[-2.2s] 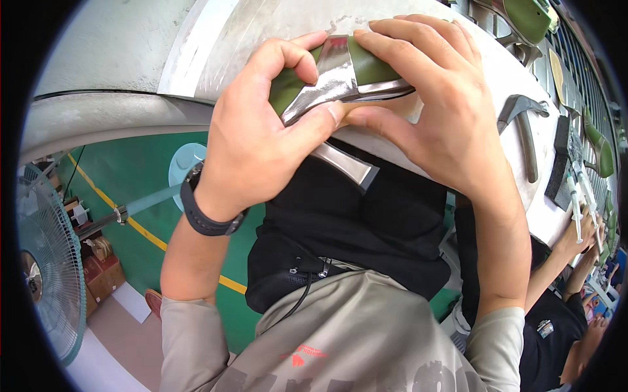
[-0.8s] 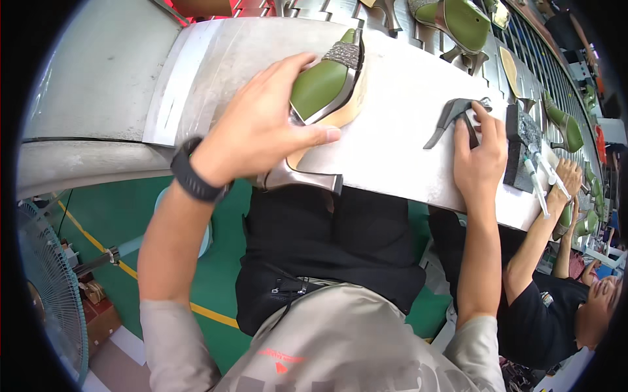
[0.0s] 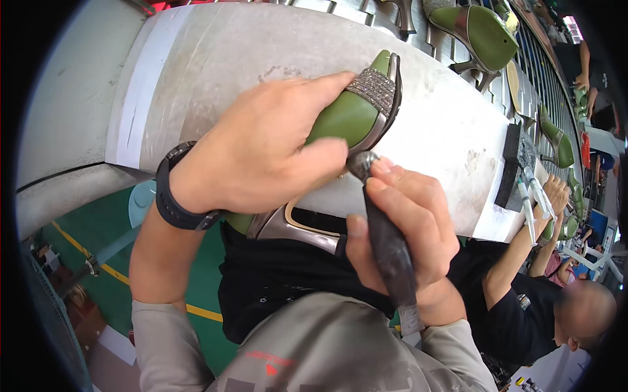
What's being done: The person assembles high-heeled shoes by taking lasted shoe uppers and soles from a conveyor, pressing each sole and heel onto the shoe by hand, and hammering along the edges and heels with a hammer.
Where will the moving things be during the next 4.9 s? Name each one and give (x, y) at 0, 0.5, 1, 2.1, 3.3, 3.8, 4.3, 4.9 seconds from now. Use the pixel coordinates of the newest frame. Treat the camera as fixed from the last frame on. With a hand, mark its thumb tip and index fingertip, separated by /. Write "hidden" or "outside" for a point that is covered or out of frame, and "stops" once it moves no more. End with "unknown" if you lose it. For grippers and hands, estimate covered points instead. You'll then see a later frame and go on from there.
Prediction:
green high-heeled shoe on last: (329, 142) (326, 143) (351, 154) (360, 150) (379, 145) (373, 151) (371, 127) (396, 199)
cobbler's hammer: (391, 245) (411, 245) (436, 220) (469, 196) (494, 94) (459, 212) (478, 100) (535, 336)
left hand: (340, 145)/(355, 79) (350, 133)/(365, 72) (348, 162)/(403, 75) (351, 163)/(405, 77) (364, 181)/(412, 83) (368, 172)/(401, 71) (379, 154)/(398, 59) (467, 219)/(528, 130)
right hand: (357, 207)/(376, 181) (351, 223)/(367, 191) (397, 201)/(425, 172) (439, 173)/(455, 139) (469, 87)/(452, 78) (422, 202)/(432, 165) (437, 71)/(427, 70) (494, 375)/(534, 317)

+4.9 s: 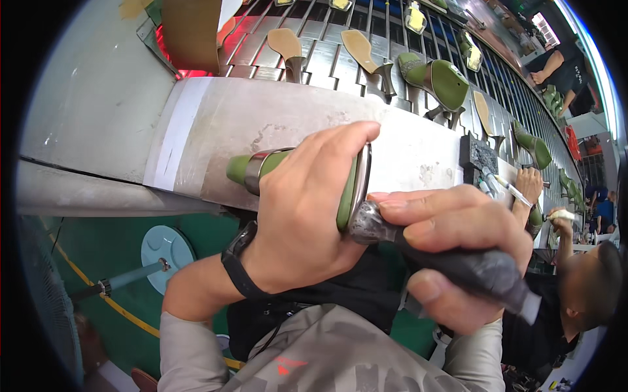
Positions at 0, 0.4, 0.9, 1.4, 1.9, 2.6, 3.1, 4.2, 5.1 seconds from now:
green high-heeled shoe on last: (299, 176) (272, 218) (261, 180) (258, 177) (256, 177) (255, 178) (263, 177) (259, 178) (267, 176)
cobbler's hammer: (451, 265) (427, 286) (379, 226) (365, 171) (369, 236) (376, 239) (374, 273) (333, 133) (396, 148)
left hand: (372, 195)/(367, 115) (345, 261)/(335, 207) (319, 219)/(286, 188) (315, 217)/(283, 195) (308, 212)/(285, 193) (295, 201)/(292, 191) (318, 213)/(289, 185) (303, 224)/(296, 205) (308, 228)/(285, 195)
right hand: (405, 300)/(415, 231) (383, 303)/(379, 259) (353, 227)/(347, 207) (331, 183)/(320, 169) (332, 244)/(331, 218) (331, 255)/(331, 224) (340, 276)/(340, 245) (304, 87)/(298, 111) (347, 133)/(345, 132)

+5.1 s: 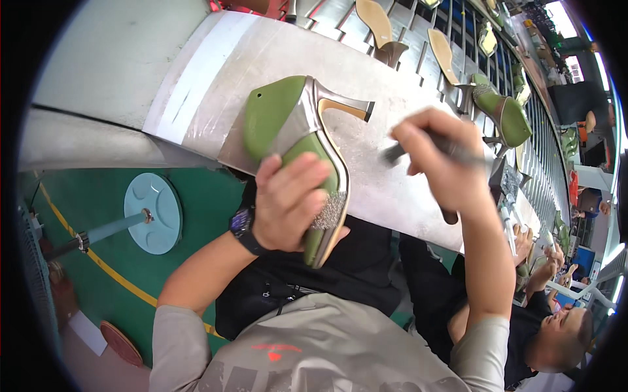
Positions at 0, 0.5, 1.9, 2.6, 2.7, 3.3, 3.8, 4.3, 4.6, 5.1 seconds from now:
green high-heeled shoe on last: (304, 157) (303, 277) (317, 298) (374, 3) (375, 4) (396, 8) stops
cobbler's hammer: (444, 157) (458, 164) stops
tan sole with metallic heel: hidden (524, 161) (524, 161) (524, 161) (524, 161) (521, 154) (537, 101) (545, 100) (579, 146) (396, 183)
green lasted shoe upper: (520, 88) (520, 88) (520, 88) (520, 88) (520, 88) (520, 88) (520, 88) (539, 103) (554, 96) (359, 55)
left hand: (336, 224)/(326, 186) (148, 204)/(259, 235) (259, 243)/(285, 216) (322, 153)/(316, 158) (322, 154)/(317, 159) (317, 156)/(313, 150) (359, 143)/(359, 137) (370, 136)/(369, 129) (395, 173)/(435, 143) (370, 88)/(357, 25)
right hand: (407, 129)/(403, 126) (418, 278)/(342, 226) (335, 329)/(329, 313) (367, 5)/(375, 10) (365, 8)/(378, 13) (526, 170)/(528, 167) (528, 104)/(539, 115) (539, 109)/(554, 113) (573, 131)/(555, 130) (426, 164)/(388, 152)

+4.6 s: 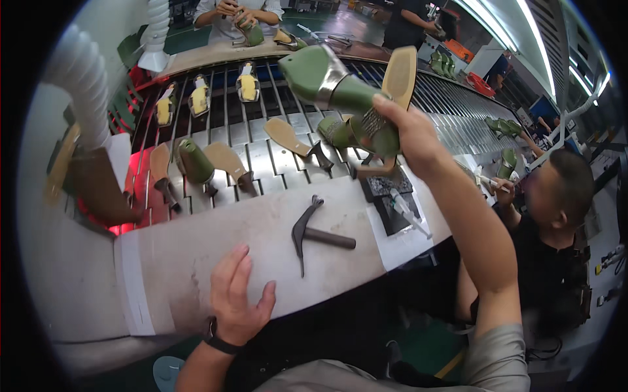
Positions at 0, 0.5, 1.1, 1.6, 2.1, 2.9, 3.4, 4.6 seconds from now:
tan sole with metallic heel: (395, 98) (279, 281) (289, 212) (410, 94) (386, 125) (413, 154) hidden hidden
green lasted shoe upper: (339, 93) (187, 240) (180, 235) (186, 254) (184, 254) (180, 258) (181, 250) (190, 258)
tan sole with metallic heel: (354, 119) (354, 119) (354, 119) (354, 119) (354, 119) (375, 115) (353, 62) (235, 264)
left hand: (264, 279)/(250, 258) (196, 264)/(170, 232) (170, 234)/(177, 211) (172, 249)/(182, 222) (171, 251)/(182, 226) (165, 253)/(177, 228) (168, 250)/(180, 223) (164, 241)/(181, 219)
right hand: (375, 98)/(369, 111) (279, 257)/(258, 265) (293, 207)/(287, 201) (421, 101)/(422, 101) (395, 143)/(394, 138) (388, 133)/(386, 129) (388, 66)/(390, 74) (275, 252)/(248, 278)

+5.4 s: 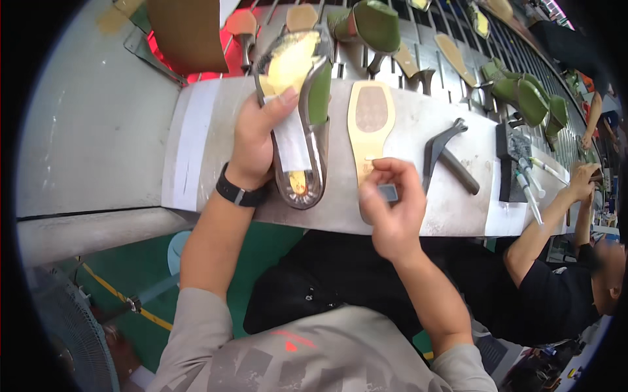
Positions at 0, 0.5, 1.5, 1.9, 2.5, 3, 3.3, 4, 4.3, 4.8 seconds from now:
green lasted shoe upper: (297, 113) (326, 107) (385, 262) (385, 282) (394, 281) (400, 278) (437, 241) (359, 198) (409, 179) (406, 177)
tan sole with metallic heel: (371, 142) (388, 251) (389, 263) (389, 288) (395, 308) (434, 283) (427, 281) (400, 174) (448, 170) (452, 171)
left hand: (283, 86)/(311, 72) (345, 157)/(347, 90) (425, 356)/(450, 168) outside/(460, 207) (430, 364)/(456, 231) (471, 363)/(492, 195) (463, 329)/(483, 192) outside/(476, 35) (459, 263)/(459, 125) (462, 241)/(456, 139)
right hand: (362, 178)/(373, 177) (424, 276)/(404, 255) (384, 306)/(355, 301) (385, 325)/(360, 319) (383, 338)/(365, 335) (443, 314)/(397, 296) (425, 307)/(393, 303) (408, 247)/(378, 234) (454, 220)/(418, 203) (452, 219)/(415, 200)

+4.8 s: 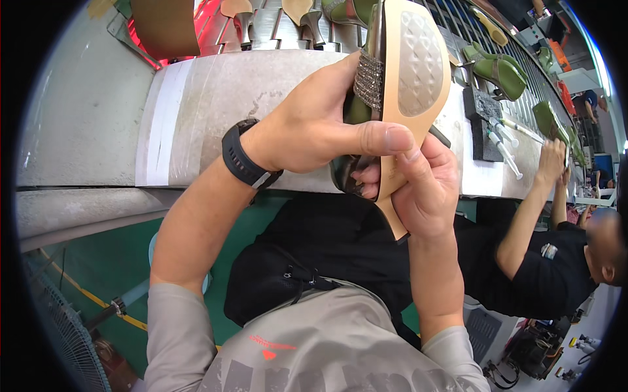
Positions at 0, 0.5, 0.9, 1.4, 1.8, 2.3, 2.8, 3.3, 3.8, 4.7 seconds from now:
green lasted shoe upper: (363, 103) (296, 169) (281, 180) (303, 188) (358, 122) (302, 169) (303, 181) (307, 170) (301, 172) (320, 153)
tan sole with metallic heel: (410, 108) (261, 215) (247, 231) (278, 244) (396, 144) (315, 156) (338, 199) (336, 189) (321, 177) (353, 144)
left hand: (415, 140)/(407, 75) (302, 267)/(308, 131) (293, 278)/(272, 154) (319, 282)/(304, 162) (352, 190)/(344, 95) (283, 162)/(301, 113) (325, 132)/(328, 114) (309, 75)/(347, 112) (316, 89)/(343, 120) (369, 59)/(371, 82)
right hand: (410, 137)/(377, 129) (319, 224)/(346, 219) (297, 236)/(328, 229) (330, 229)/(355, 242) (385, 170)/(360, 185) (378, 193)/(355, 185) (382, 221)/(380, 203) (363, 207)/(329, 186) (345, 181)/(316, 175) (353, 89)/(380, 119)

